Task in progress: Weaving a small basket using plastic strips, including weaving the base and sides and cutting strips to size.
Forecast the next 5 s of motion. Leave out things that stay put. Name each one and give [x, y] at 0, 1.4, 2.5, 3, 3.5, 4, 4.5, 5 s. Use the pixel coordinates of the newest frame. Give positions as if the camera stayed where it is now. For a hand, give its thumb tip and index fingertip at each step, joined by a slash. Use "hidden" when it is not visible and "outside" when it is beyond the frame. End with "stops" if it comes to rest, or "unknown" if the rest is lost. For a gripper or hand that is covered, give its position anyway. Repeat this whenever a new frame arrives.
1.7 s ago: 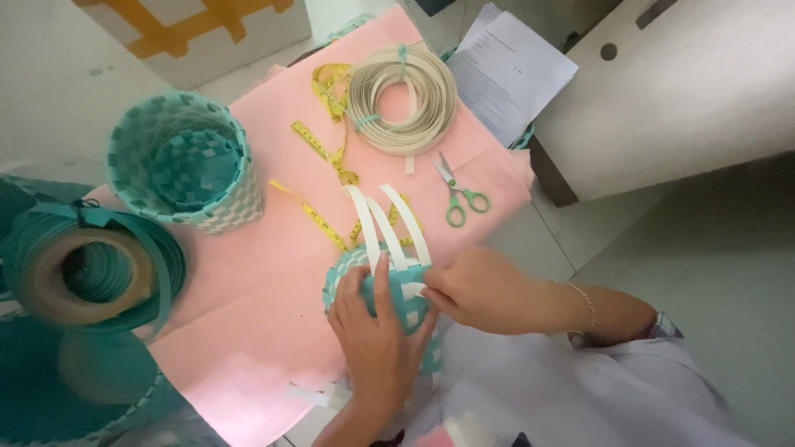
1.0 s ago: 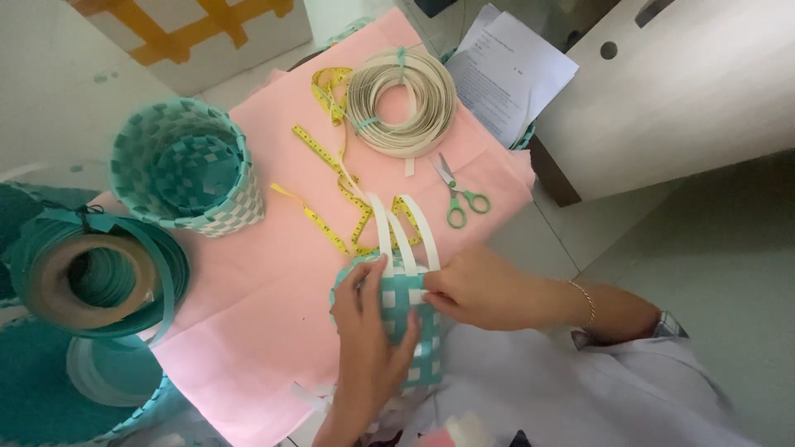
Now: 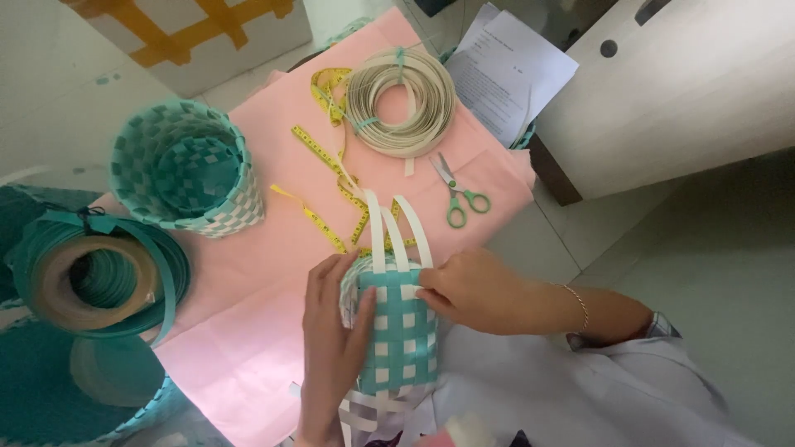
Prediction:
teal and white basket with loose strips: [395, 325] [396, 329] [391, 330] [390, 331] [387, 333] [385, 330] [377, 338] [377, 338]
long white plastic strip: [411, 292] [406, 290] [397, 286] [399, 284] [393, 292] [412, 281] [419, 314] [449, 277]
left hand: [369, 288]/[355, 254] [383, 296]/[369, 265] [379, 292]/[377, 292] [402, 294]/[392, 291] [398, 299]/[391, 296] [369, 305]/[373, 302] [400, 297]/[396, 299] [305, 227]/[293, 219]
right hand: [420, 293]/[447, 301] [411, 288]/[443, 295] [405, 289]/[424, 289] [413, 290]/[428, 296] [407, 294]/[422, 303] [425, 279]/[441, 294] [429, 288]/[450, 309] [466, 209]/[477, 223]

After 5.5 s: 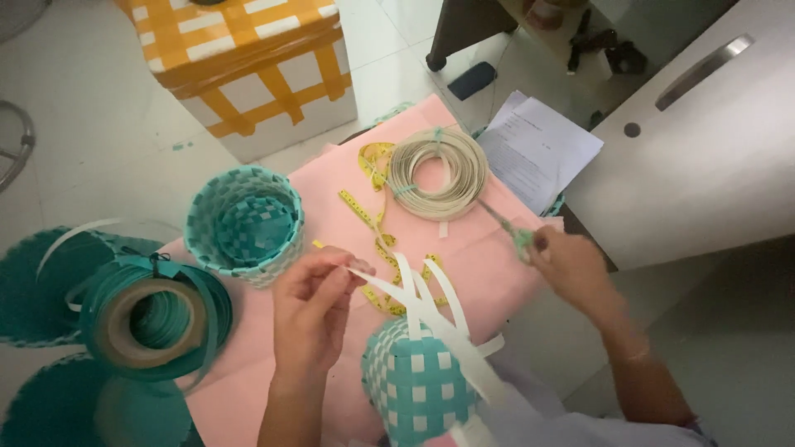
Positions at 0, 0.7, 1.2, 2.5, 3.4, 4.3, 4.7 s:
green-handled scissors: [514, 232] [477, 285] [456, 302] [477, 309] [472, 321] stops
long white plastic strip: [462, 354] [477, 397] [497, 406] [506, 416] [520, 387] [525, 396] [525, 390]
left hand: [346, 272]/[347, 258] [382, 269]/[377, 236] [399, 299]/[387, 266] [409, 300]/[405, 267] [416, 307]/[404, 302] [423, 327]/[382, 318] [424, 329]/[384, 312]
right hand: [528, 249]/[534, 256] [502, 292]/[506, 277] [477, 310]/[485, 293] [494, 309]/[496, 298] [488, 333]/[501, 327] [498, 339]/[505, 330] [497, 338]/[503, 329]

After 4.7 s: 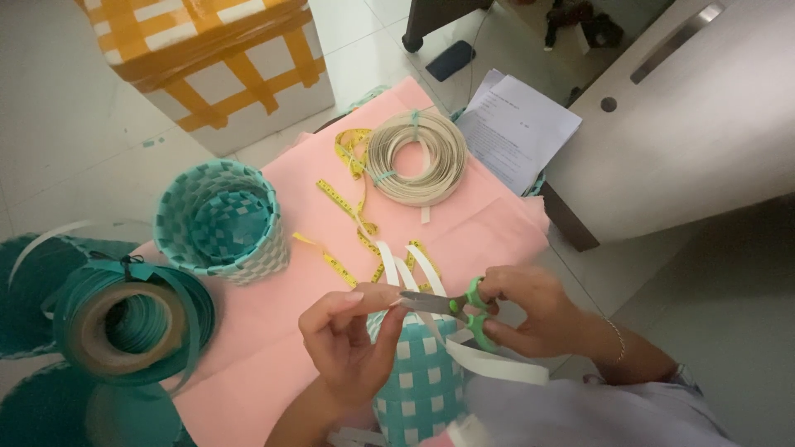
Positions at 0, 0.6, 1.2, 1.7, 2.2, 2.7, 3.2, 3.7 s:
green-handled scissors: [456, 307] [466, 241] [444, 233] stops
long white plastic strip: [503, 368] [504, 357] [372, 381] [326, 393] [423, 261] [444, 334] [446, 320] [438, 347]
left hand: [403, 315]/[358, 300] [395, 298]/[362, 274] [380, 266]/[383, 266] [347, 265]/[359, 246] [341, 311]/[351, 304] [441, 364]/[421, 299] [431, 347]/[405, 286] [447, 364]/[418, 281]
right hand: [478, 318]/[483, 309] [488, 260]/[499, 262] [458, 246]/[458, 232] [352, 389]/[355, 390] [468, 304]/[454, 331] [477, 339]/[473, 364] [463, 327]/[452, 340] [451, 337]/[464, 351]

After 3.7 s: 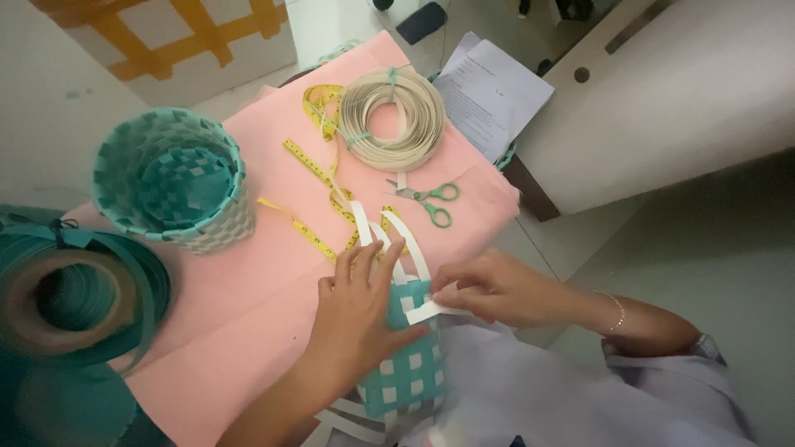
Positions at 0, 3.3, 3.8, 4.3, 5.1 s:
long white plastic strip: [426, 310] [419, 290] [415, 293] [418, 299] [424, 317]
right hand: [439, 300]/[451, 314] [427, 289]/[431, 296] [424, 293]/[427, 297] [422, 297]/[442, 305] [431, 316]/[453, 320]

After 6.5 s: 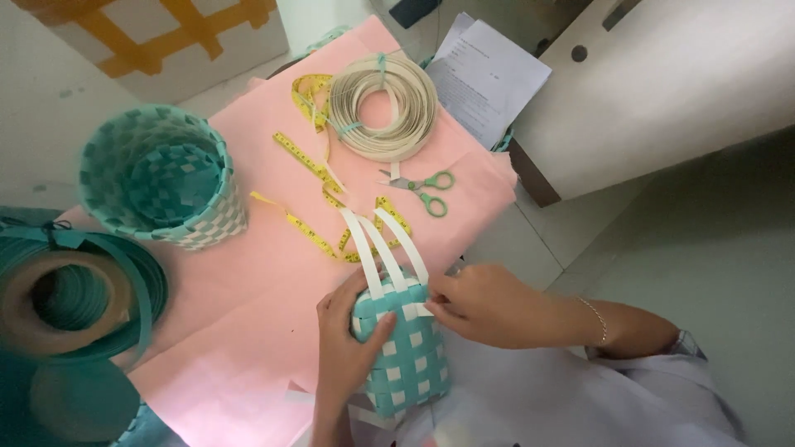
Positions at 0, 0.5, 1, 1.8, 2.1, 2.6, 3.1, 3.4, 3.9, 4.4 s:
long white plastic strip: [417, 310] [417, 310] [413, 310] [414, 311] [409, 312] [419, 306] [405, 311] [396, 310] [394, 304] [392, 301]
left hand: [392, 310]/[378, 271] [391, 309]/[385, 274] [391, 309]/[387, 275] [390, 308]/[387, 278] [391, 310]/[385, 277] [382, 307]/[381, 279] [358, 304]/[373, 272] [377, 310]/[347, 332] [387, 306]/[363, 329] [371, 301]/[367, 330]
right hand: [430, 307]/[448, 305] [426, 307]/[442, 310] [422, 305]/[439, 310] [424, 305]/[440, 310] [416, 307]/[436, 310] [430, 299]/[451, 304] [415, 304]/[431, 307] [408, 302]/[424, 306] [404, 295]/[429, 305] [389, 324]/[400, 287]

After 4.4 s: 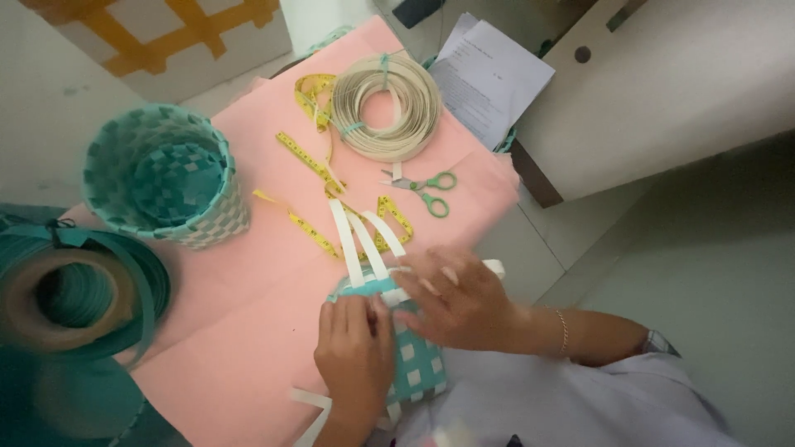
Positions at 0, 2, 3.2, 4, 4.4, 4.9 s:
teal and white basket with loose strips: [400, 348] [382, 348] [385, 336] [385, 329] [380, 329] [393, 338]
long white plastic strip: [395, 297] [311, 414] [371, 313] [396, 293] [396, 295] [363, 314]
left hand: [374, 296]/[370, 325] [214, 421]/[254, 414] [380, 317]/[372, 307] [345, 291]/[336, 264] [297, 295]/[301, 294] [394, 307]/[367, 276]
right hand: [392, 320]/[403, 282] [377, 360]/[336, 306] [400, 287]/[363, 296] [407, 287]/[378, 285] [408, 288]/[382, 287] [382, 301]/[380, 306]

